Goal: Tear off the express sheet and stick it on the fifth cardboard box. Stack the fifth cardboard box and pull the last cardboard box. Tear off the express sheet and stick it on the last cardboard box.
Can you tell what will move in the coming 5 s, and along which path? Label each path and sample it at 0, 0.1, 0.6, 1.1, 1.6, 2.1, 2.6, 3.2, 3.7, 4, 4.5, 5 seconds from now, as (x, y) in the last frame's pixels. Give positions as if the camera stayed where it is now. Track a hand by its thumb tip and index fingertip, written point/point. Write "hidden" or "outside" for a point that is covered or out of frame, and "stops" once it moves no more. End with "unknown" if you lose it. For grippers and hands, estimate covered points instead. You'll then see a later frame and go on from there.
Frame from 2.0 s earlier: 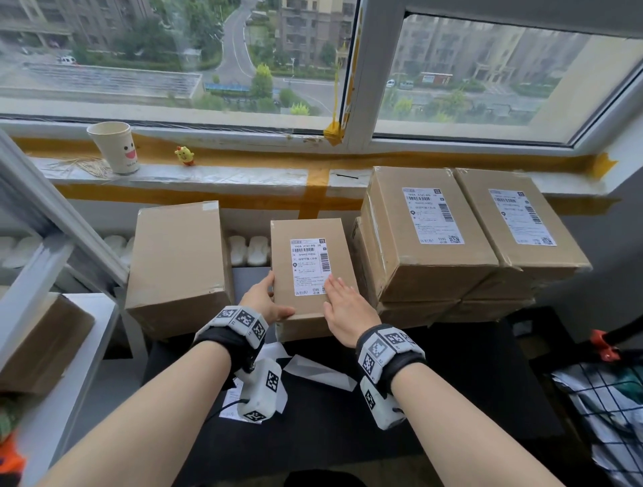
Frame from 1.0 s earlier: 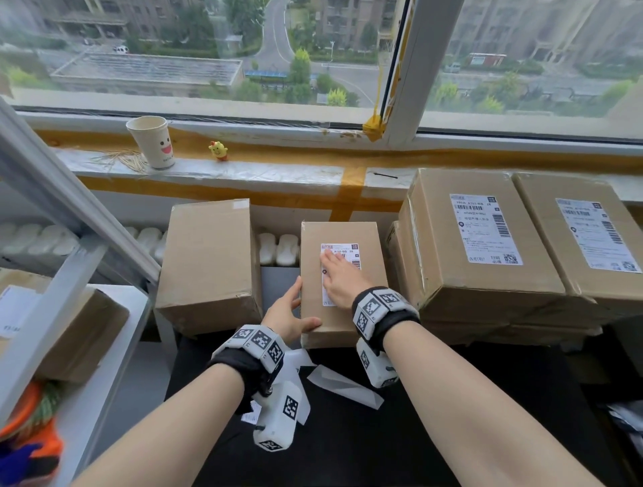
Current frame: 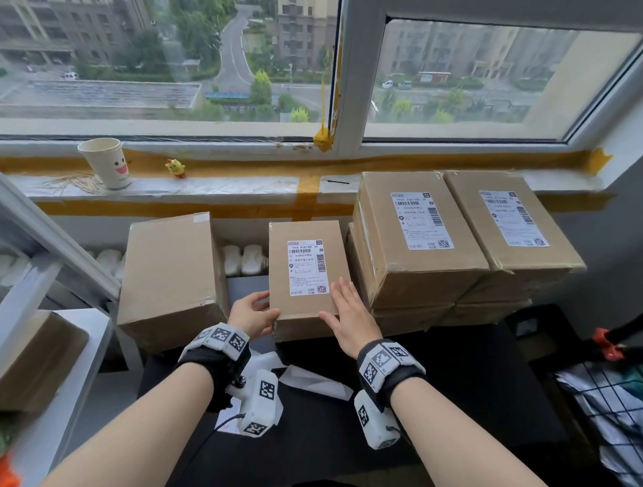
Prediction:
printed express label: (229, 420) (229, 420) (229, 420) (229, 420) (229, 420) (229, 420) (226, 407) (229, 408) (225, 401) (218, 382) (224, 354) (230, 335)
left hand: (277, 315)/(270, 298) (276, 310)/(272, 292) (279, 296)/(275, 276) (259, 304)/(263, 292) (197, 397)/(208, 383) (210, 436)/(224, 414) (219, 416)/(215, 397) (233, 400)/(230, 406) (227, 363)/(228, 372) (231, 330)/(228, 338) (235, 323)/(231, 321) (223, 343)/(213, 334)
right hand: (321, 309)/(334, 280) (322, 303)/(334, 275) (325, 290)/(332, 267) (315, 302)/(324, 304) (253, 387)/(266, 380) (241, 438)/(243, 413) (248, 422)/(245, 405) (250, 410)/(249, 406) (254, 377)/(246, 372) (251, 358)/(243, 349) (234, 315)/(237, 317) (257, 313)/(256, 316)

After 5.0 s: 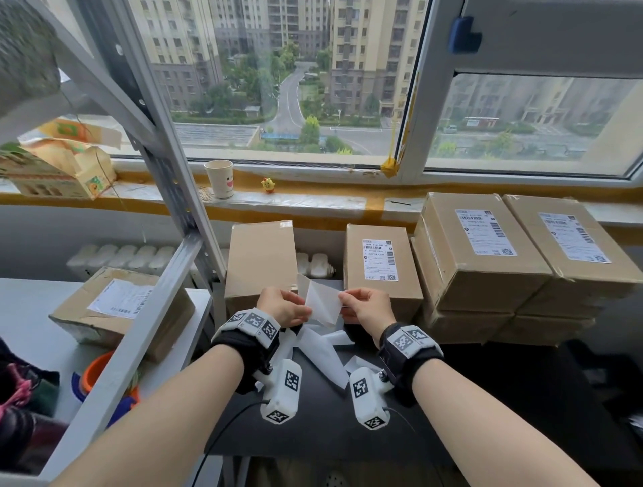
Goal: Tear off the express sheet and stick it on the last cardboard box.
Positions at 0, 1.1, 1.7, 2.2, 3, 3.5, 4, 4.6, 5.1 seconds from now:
printed express label: (323, 303) (358, 301) (331, 303) (304, 308) (280, 281) (261, 254) (260, 235) stops
white label backing paper: (304, 293) (309, 341) (303, 347) stops
left hand: (312, 315)/(305, 306) (289, 359)/(289, 351) (300, 323)/(302, 328) (301, 278)/(297, 292) (268, 279)/(268, 277) (252, 266)/(249, 263) (247, 267)/(251, 258) (253, 271)/(248, 258) (256, 272)/(246, 258)
right hand: (340, 294)/(338, 297) (384, 291)/(382, 294) (353, 292)/(352, 295) (315, 303)/(318, 302) (300, 291)/(309, 285) (282, 265)/(287, 266) (275, 258)/(276, 258) (275, 253)/(280, 252) (275, 251)/(279, 252)

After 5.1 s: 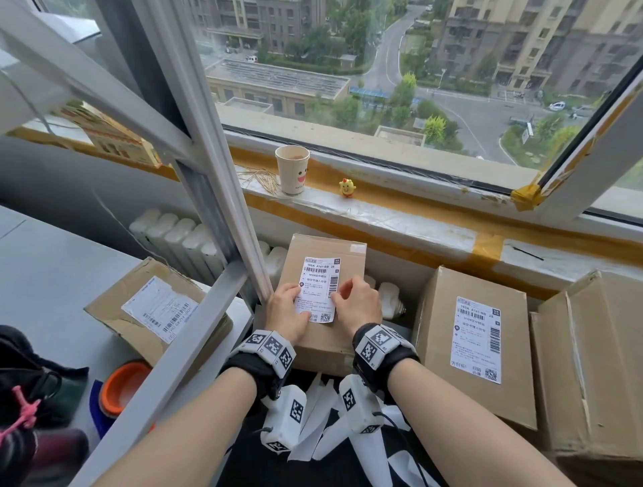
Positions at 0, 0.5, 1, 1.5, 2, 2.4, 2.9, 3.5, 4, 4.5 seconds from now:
cardboard box with white tape on corner: (321, 299) (321, 299) (321, 299) (321, 299) (321, 299) (321, 299) (321, 299) (321, 299) (321, 299) (345, 310)
printed express label: (318, 289) (336, 302) (336, 302) (336, 302) (336, 302) (336, 302) (336, 302) (336, 302) (336, 302) (345, 303)
left hand: (307, 310)/(300, 286) (301, 319)/(301, 302) (327, 345)/(317, 307) (314, 340)/(311, 308) (317, 341)/(327, 313) (319, 341)/(324, 310) (318, 343)/(313, 301) (318, 342)/(325, 311) (324, 346)/(333, 295) (320, 349)/(323, 289)
right hand: (336, 289)/(341, 291) (328, 315)/(329, 291) (345, 348)/(351, 314) (315, 347)/(319, 316) (347, 319)/(351, 296) (351, 289)/(356, 268) (326, 300)/(325, 276) (353, 358)/(353, 324) (345, 350)/(345, 316) (349, 337)/(364, 302)

